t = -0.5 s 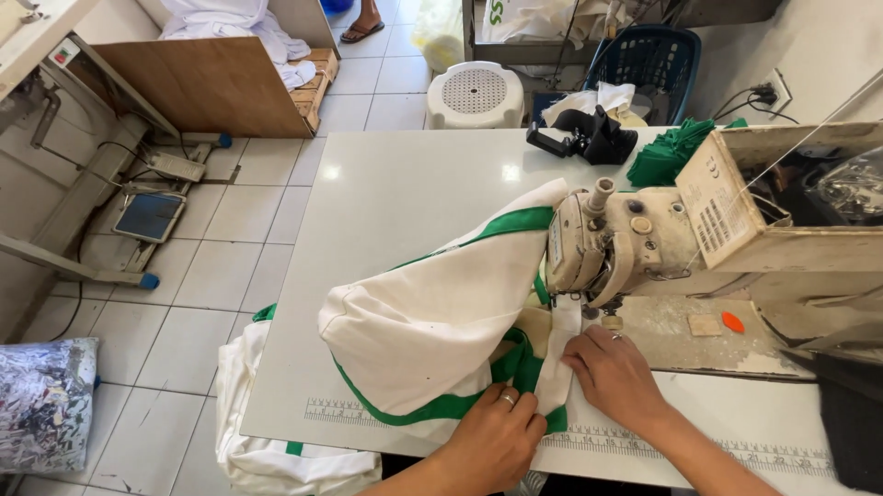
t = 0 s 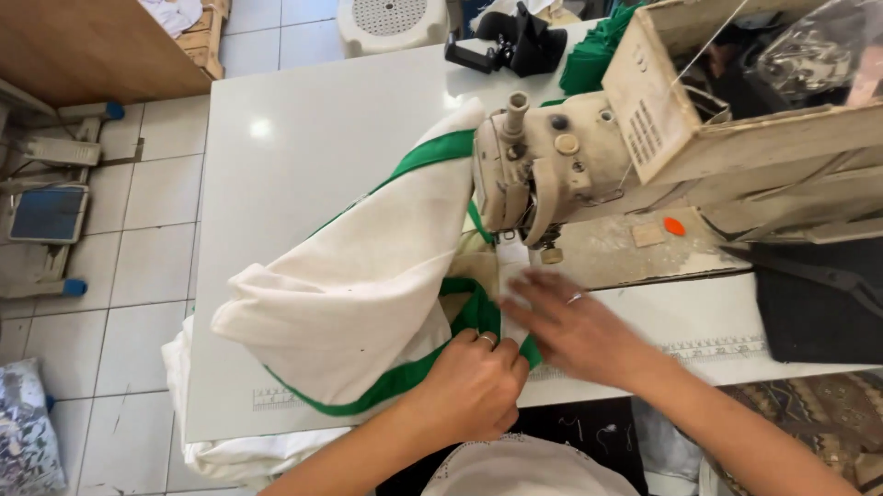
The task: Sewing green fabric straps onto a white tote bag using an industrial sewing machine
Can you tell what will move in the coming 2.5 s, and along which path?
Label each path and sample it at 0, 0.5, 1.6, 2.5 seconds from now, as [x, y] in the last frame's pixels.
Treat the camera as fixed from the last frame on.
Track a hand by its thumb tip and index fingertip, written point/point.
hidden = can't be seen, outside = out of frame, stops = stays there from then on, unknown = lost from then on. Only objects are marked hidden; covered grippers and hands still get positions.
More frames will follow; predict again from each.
white tote bag with green straps: [375, 287] [373, 273] [379, 259] [379, 259]
left hand: [506, 399]/[499, 384] [531, 333]/[508, 277] [485, 211]/[472, 181] [511, 315]/[505, 269]
right hand: [537, 334]/[503, 305] [516, 326]/[505, 318] [525, 304]/[493, 294] [534, 282]/[506, 287]

